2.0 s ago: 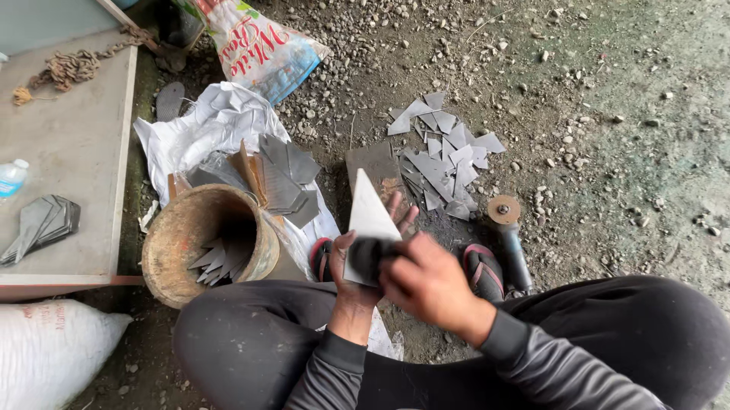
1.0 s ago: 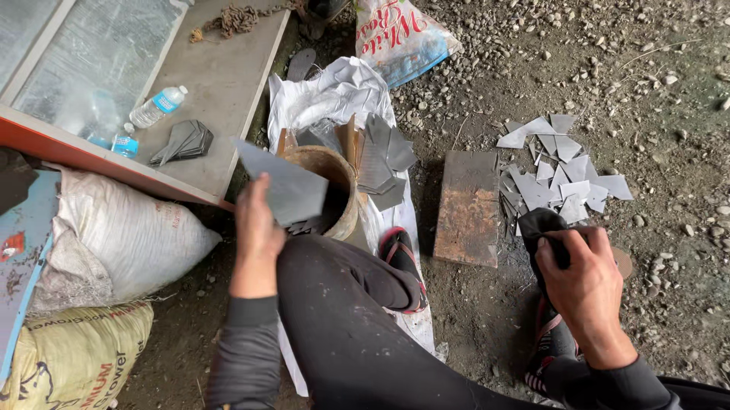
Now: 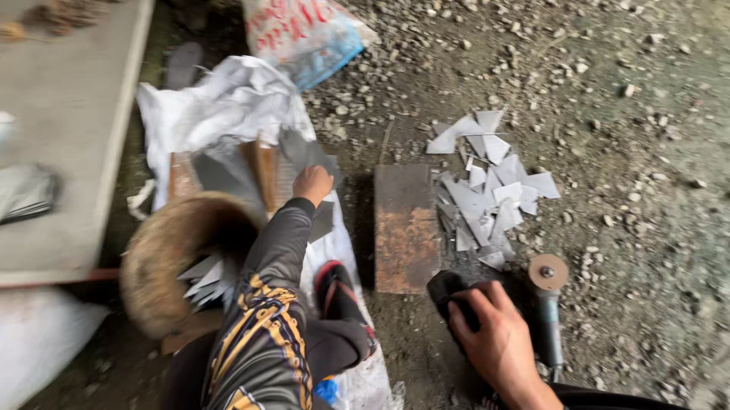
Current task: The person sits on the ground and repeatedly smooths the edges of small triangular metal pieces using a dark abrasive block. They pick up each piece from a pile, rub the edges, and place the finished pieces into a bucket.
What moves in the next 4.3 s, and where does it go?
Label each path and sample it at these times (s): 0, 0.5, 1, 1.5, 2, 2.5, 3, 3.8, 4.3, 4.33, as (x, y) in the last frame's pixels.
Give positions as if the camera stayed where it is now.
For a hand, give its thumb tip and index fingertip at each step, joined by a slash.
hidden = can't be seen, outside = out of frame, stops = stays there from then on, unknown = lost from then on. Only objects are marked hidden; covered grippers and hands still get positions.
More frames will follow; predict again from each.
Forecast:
dark abrasive cloth: (451, 296) (450, 294) (475, 277) (486, 296) (416, 356) (408, 352) (439, 317) (524, 268) (433, 375) (428, 379)
pointed metal piece: (303, 155) (308, 168) (343, 135) (463, 280) (438, 312) (435, 303) (420, 347) outside (448, 323) (449, 329)
left hand: (333, 177)/(322, 177) (332, 184)/(320, 171) (326, 130)/(326, 127) (440, 308)/(448, 276) (396, 324)/(453, 309) (381, 318)/(437, 299) (399, 329)/(443, 307) outside/(493, 348) (437, 326)/(421, 278) (441, 330)/(426, 281)
right hand: (451, 308)/(458, 297) (454, 305)/(458, 295) (482, 281)/(485, 275) (501, 274)/(498, 258) (414, 377)/(422, 359) (407, 374)/(417, 359) (436, 325)/(447, 311) (528, 273)/(534, 266) (474, 297)/(443, 292) (474, 300)/(449, 292)

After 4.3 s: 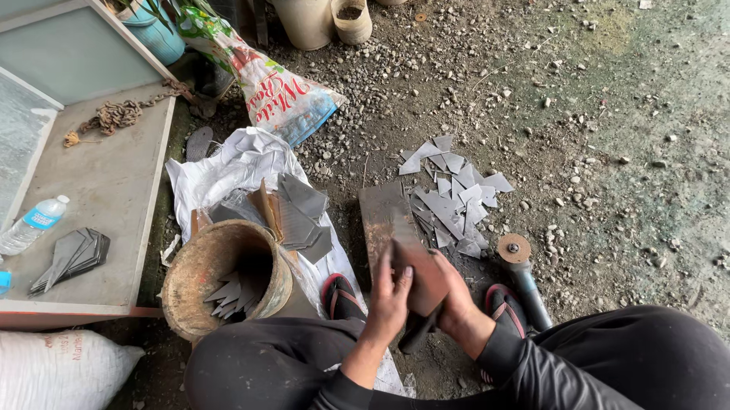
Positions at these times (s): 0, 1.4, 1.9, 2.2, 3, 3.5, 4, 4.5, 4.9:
dark abrasive cloth: (417, 329) (402, 260) (393, 264) (384, 287) (483, 195) (417, 232) (490, 196) (420, 253) (384, 285)
pointed metal piece: (419, 273) (400, 290) (401, 285) (403, 257) (405, 289) (406, 304) (411, 291) (394, 271) (397, 250)
left hand: (408, 269)/(393, 239) (387, 269)/(424, 258) (389, 271)/(419, 257) (369, 269)/(415, 252) (376, 274)/(425, 256) (384, 280)/(418, 267) (397, 272)/(405, 260) (369, 261)/(397, 250) (370, 267)/(413, 259)
right hand: (438, 255)/(419, 255) (401, 278)/(405, 266) (399, 279)/(401, 264) (388, 303)/(392, 290) (480, 199)/(488, 200) (419, 249)/(425, 238) (492, 201)/(496, 203) (419, 252)/(424, 247) (388, 304)/(391, 290)

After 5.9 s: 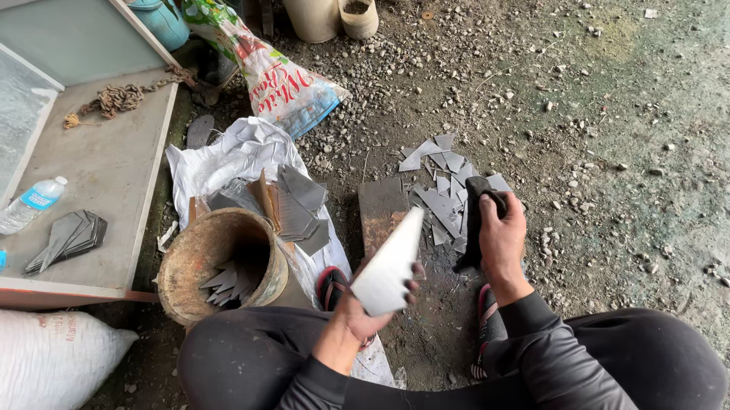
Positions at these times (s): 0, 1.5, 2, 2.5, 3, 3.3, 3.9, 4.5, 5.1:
dark abrasive cloth: (480, 205) (438, 230) (438, 241) (435, 239) (432, 219) (391, 233) (371, 288) (383, 274) (467, 201)
pointed metal piece: (388, 268) hidden (231, 269) stops
pointed metal piece: hidden hidden (278, 210) (281, 218) (317, 173) (371, 222) (402, 250) (413, 242) (386, 266)
left hand: (376, 256)/(407, 249) (314, 211)/(305, 211) (302, 217)/(266, 226) (284, 222)/(264, 226) (307, 157)/(336, 171) (352, 216)/(397, 217) (362, 254)/(416, 244) (367, 255)/(423, 246) (353, 262)/(407, 237)
right hand: (485, 197)/(485, 201) (442, 229)/(444, 230) (438, 244)/(442, 244) (436, 240)/(440, 240) (435, 205)/(437, 194) (392, 251)/(394, 229) (377, 312)/(377, 295) (382, 300)/(384, 282) (467, 215)/(475, 208)

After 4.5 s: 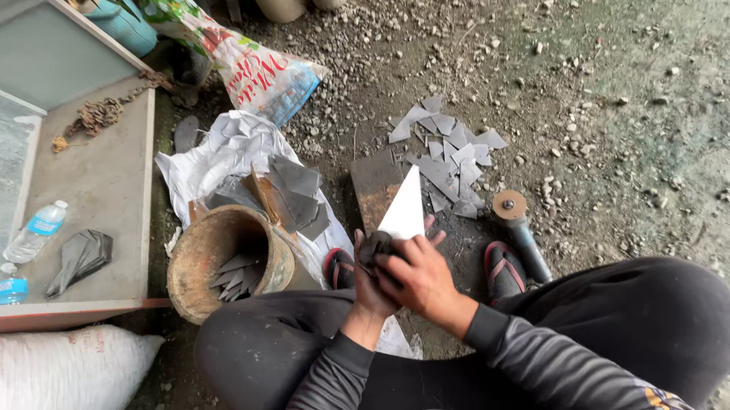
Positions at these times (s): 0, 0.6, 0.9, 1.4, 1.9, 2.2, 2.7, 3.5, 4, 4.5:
dark abrasive cloth: (376, 253) (452, 166) (359, 271) (460, 178) (424, 290) (380, 254) (375, 253) (457, 164) (457, 177) (455, 183)
pointed metal piece: (403, 216) (377, 244) (371, 223) (394, 264) (397, 231) (375, 226) (379, 225) (400, 271) (385, 263) (393, 244)
left hand: (357, 236)/(414, 219) (342, 245)/(395, 211) (339, 251)/(380, 212) (358, 262)/(413, 226) (380, 242)/(371, 214) (354, 239)/(403, 224) (350, 241)/(406, 227) (377, 255)/(428, 240) (375, 274)/(406, 241) (394, 281)/(396, 230)
right hand: (380, 279)/(379, 261) (454, 179)/(460, 171) (371, 299)/(366, 282) (462, 168)/(467, 170) (428, 221)/(412, 229) (383, 273)/(384, 257) (375, 271)/(380, 260) (455, 171)/(464, 167) (457, 173)/(460, 169) (449, 186)/(456, 179)

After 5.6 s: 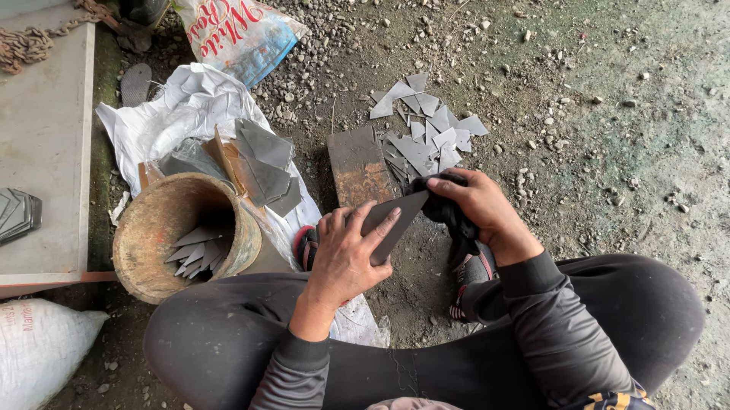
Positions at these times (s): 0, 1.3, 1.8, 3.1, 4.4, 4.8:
dark abrasive cloth: (449, 207) (451, 189) (393, 237) (471, 173) (432, 203) (430, 213)
pointed metal piece: (390, 224) (366, 228) (341, 217) (377, 260) hidden (221, 256)
left hand: (385, 264)/(399, 214) (339, 229)/(392, 201) (309, 212)/(358, 184) (358, 234)/(399, 236) (286, 168)/(275, 173) (301, 193)/(264, 182)
right hand: (434, 179)/(428, 182) (445, 177)/(469, 144) (410, 203)/(398, 199) (489, 152)/(489, 150) (441, 186)/(437, 185) (442, 189)/(444, 179)

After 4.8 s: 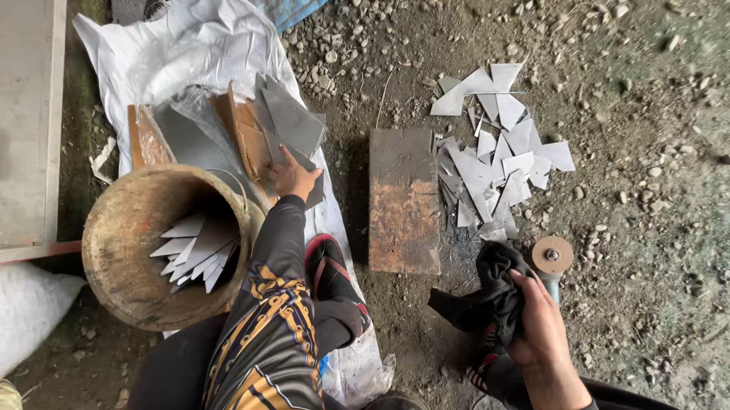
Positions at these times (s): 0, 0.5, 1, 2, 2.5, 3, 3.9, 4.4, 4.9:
dark abrasive cloth: (488, 292) (494, 281) (519, 313) (519, 339) (450, 342) outside (588, 333) (412, 402) (483, 347)
pointed metal piece: (285, 154) (285, 152) (429, 245) (464, 397) (421, 370) (412, 322) (430, 389) (412, 366) (431, 401)
left hand: (320, 172)/(278, 148) (277, 140)/(258, 136) (390, 284)/(423, 253) (448, 369)/(506, 344) (413, 317)/(452, 302) (400, 290)/(440, 290) (438, 362)/(473, 318) (398, 376)/(422, 293) (443, 350)/(475, 347)
right hand: (517, 268)/(521, 250) (530, 264)/(516, 247) (588, 315)/(575, 275) (492, 363)/(514, 356) (440, 360)/(456, 347) outside (578, 331)/(595, 337) outside (470, 367)/(492, 360)

